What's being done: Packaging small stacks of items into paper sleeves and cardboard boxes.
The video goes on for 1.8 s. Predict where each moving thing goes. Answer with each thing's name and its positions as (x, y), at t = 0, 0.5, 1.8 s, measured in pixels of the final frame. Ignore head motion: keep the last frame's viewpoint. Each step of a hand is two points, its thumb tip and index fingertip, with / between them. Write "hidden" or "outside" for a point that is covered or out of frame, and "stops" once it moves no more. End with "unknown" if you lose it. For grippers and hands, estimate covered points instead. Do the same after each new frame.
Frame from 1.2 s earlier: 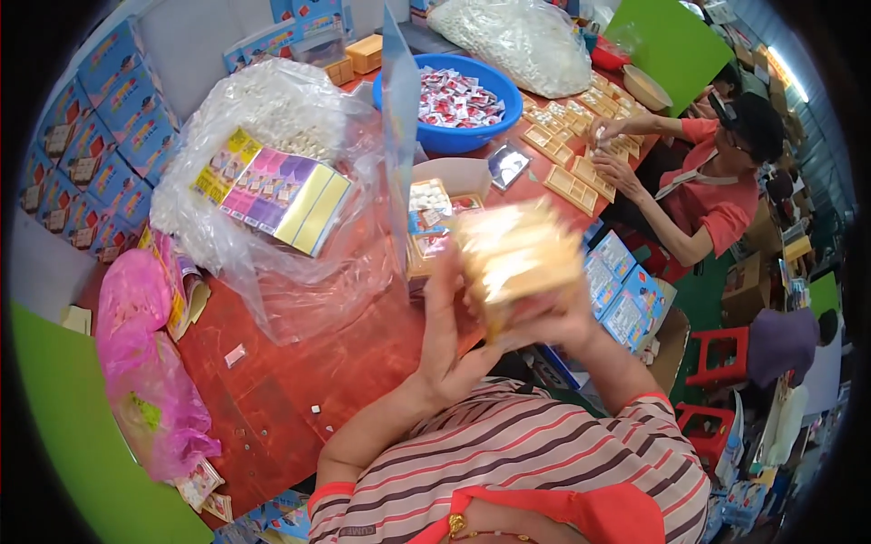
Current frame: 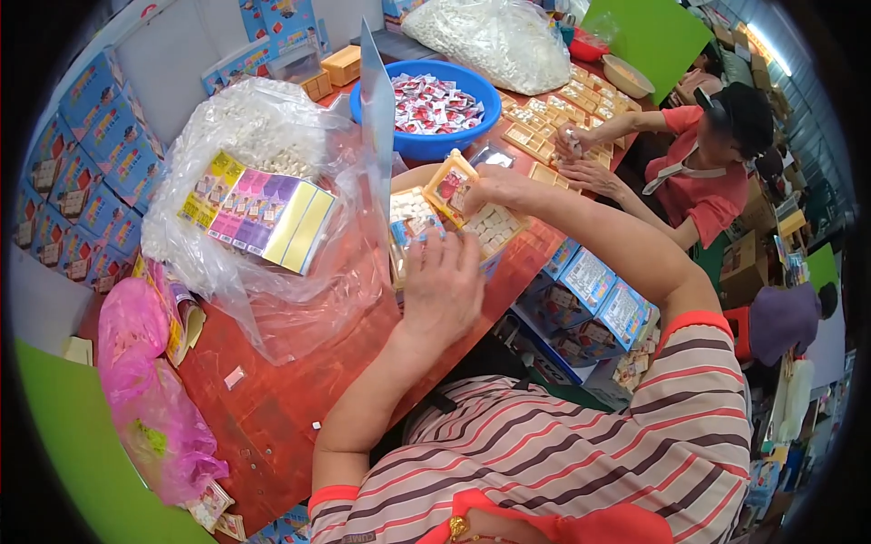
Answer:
stack of yellow candy trays: (470, 204) (463, 210) (446, 215)
left hand: (479, 278)/(475, 238) (462, 275)/(454, 257) (451, 289)/(463, 274)
right hand: (466, 209)/(464, 210) (458, 216)/(468, 200) (435, 201)/(419, 205)

